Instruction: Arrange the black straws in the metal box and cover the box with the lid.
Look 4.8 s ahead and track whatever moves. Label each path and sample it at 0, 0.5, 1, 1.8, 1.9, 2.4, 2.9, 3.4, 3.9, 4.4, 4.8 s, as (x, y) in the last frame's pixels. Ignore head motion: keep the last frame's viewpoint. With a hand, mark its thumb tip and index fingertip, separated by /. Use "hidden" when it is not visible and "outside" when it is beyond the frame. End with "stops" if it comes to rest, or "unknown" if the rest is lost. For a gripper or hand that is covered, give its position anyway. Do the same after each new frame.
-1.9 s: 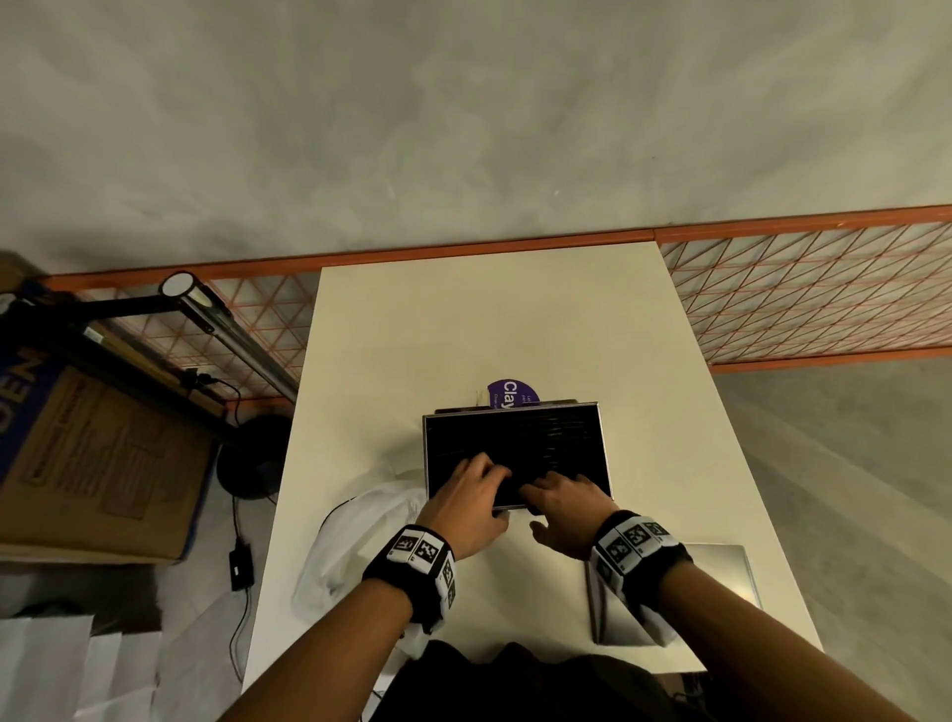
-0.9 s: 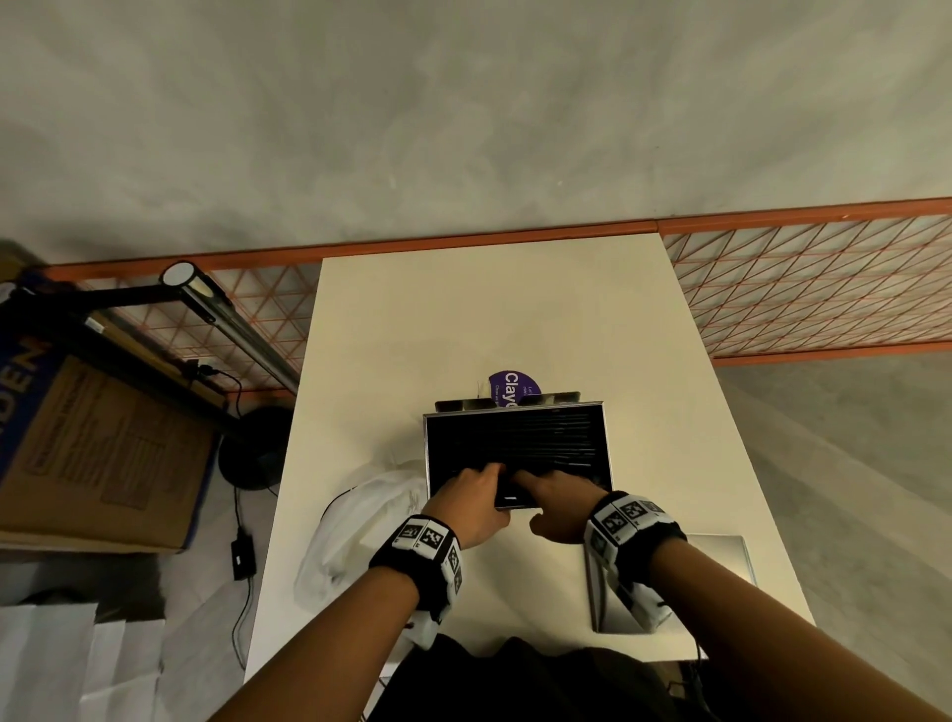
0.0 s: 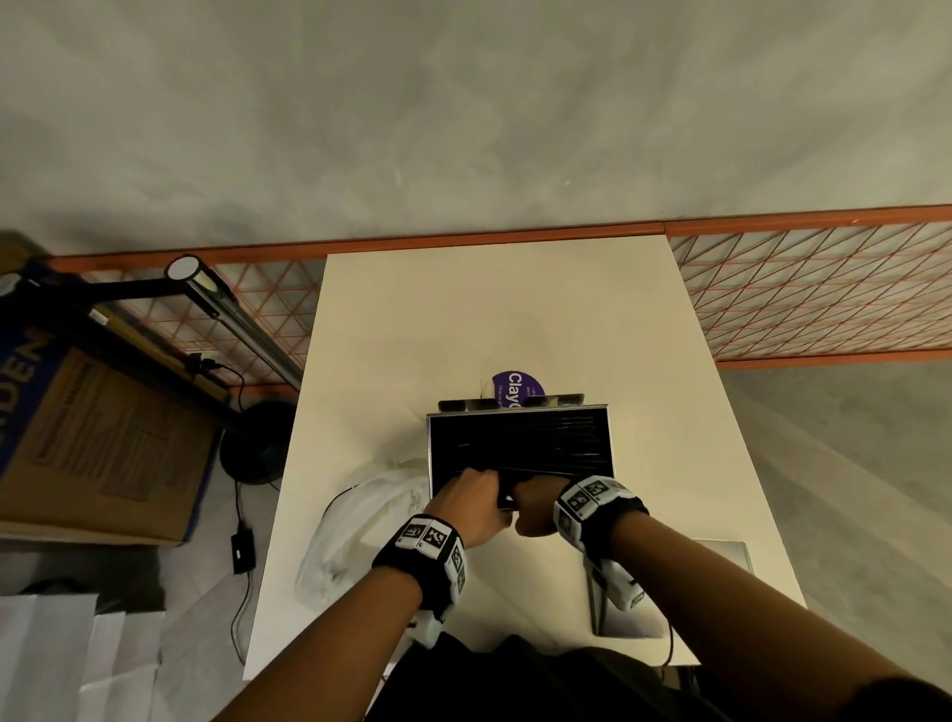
rectangular metal box: (519, 456) (518, 448) (517, 445) (516, 432) stops
bunch of black straws: (519, 454) (518, 446) (517, 443) (516, 424) stops
left hand: (503, 512)/(499, 492) (507, 497)/(494, 491) (501, 501)/(492, 490) (498, 476)/(480, 467) (497, 474)/(477, 464) (529, 453)/(527, 446) (486, 455)/(492, 453) (489, 451)/(502, 446) (466, 416)/(481, 408) (511, 428)/(505, 396) (506, 437)/(503, 429)
right hand: (523, 518)/(517, 507) (528, 504)/(511, 477) (523, 509)/(520, 495) (535, 481)/(530, 472) (533, 464)/(527, 464) (529, 439)/(521, 407) (537, 442)/(523, 425) (515, 472)/(508, 453) (530, 420)/(527, 406) (520, 426)/(517, 400) (529, 437)/(533, 431)

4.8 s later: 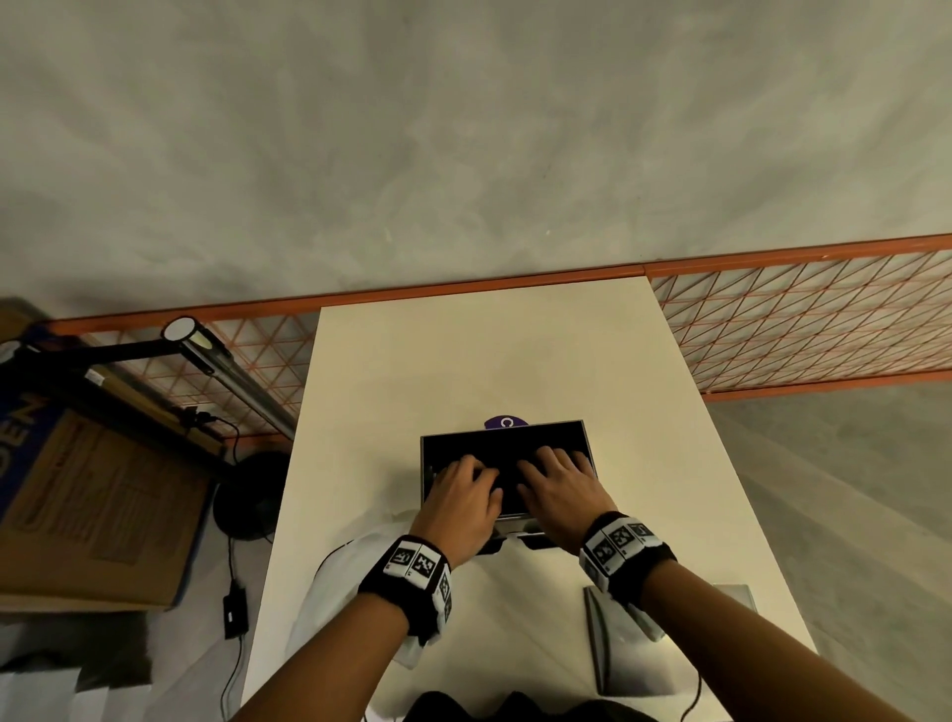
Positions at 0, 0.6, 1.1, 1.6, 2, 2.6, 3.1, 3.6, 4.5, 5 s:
rectangular metal box: (507, 482) (507, 482) (508, 480) (509, 458) (498, 450) (517, 482) stops
bunch of black straws: (506, 470) (504, 470) (507, 472) (509, 455) (495, 446) (517, 479) stops
left hand: (498, 488)/(496, 478) (491, 473)/(490, 456) (439, 461)/(418, 456) (421, 464)/(414, 462) (425, 479)/(417, 480) (432, 488)/(428, 486) (433, 499)/(428, 486) (430, 504)/(425, 484) (428, 508)/(422, 482) (427, 504)/(422, 476)
right hand: (521, 487)/(526, 480) (509, 476)/(514, 468) (583, 448)/(592, 440) (609, 455)/(606, 451) (587, 415)/(585, 409) (604, 463)/(607, 466) (552, 457)/(567, 461) (545, 448)/(558, 456) (549, 465)/(574, 463) (546, 463)/(572, 463)

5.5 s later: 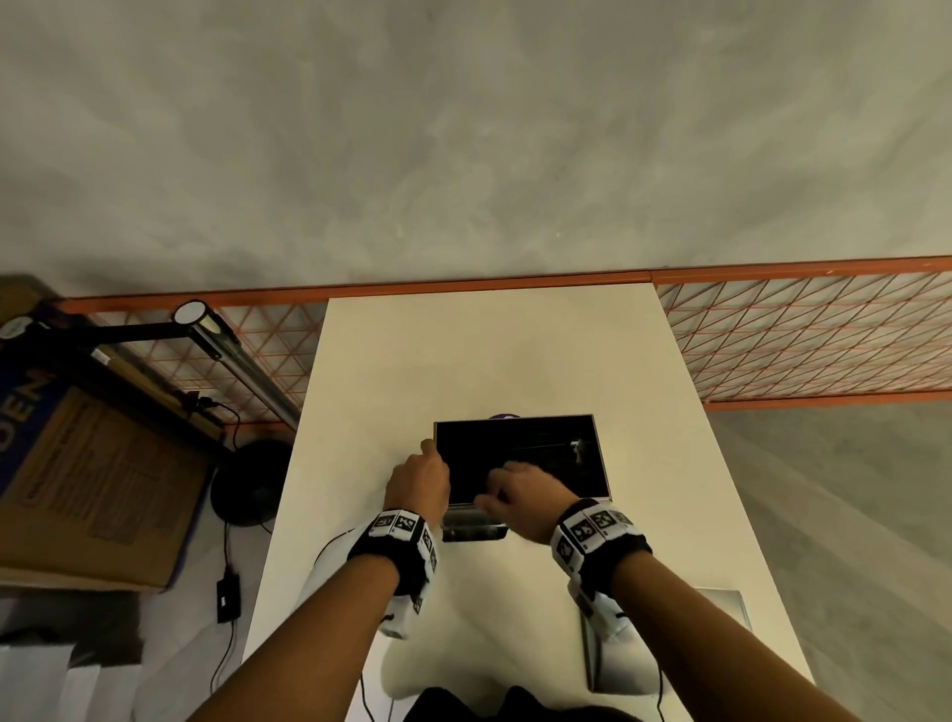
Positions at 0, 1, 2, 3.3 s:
left hand: (434, 463)/(428, 457) (503, 511)/(501, 464) (435, 477)/(426, 481) (431, 498)/(422, 515)
right hand: (483, 495)/(496, 490) (513, 507)/(513, 471) (599, 464)/(599, 467) (584, 465)/(591, 449)

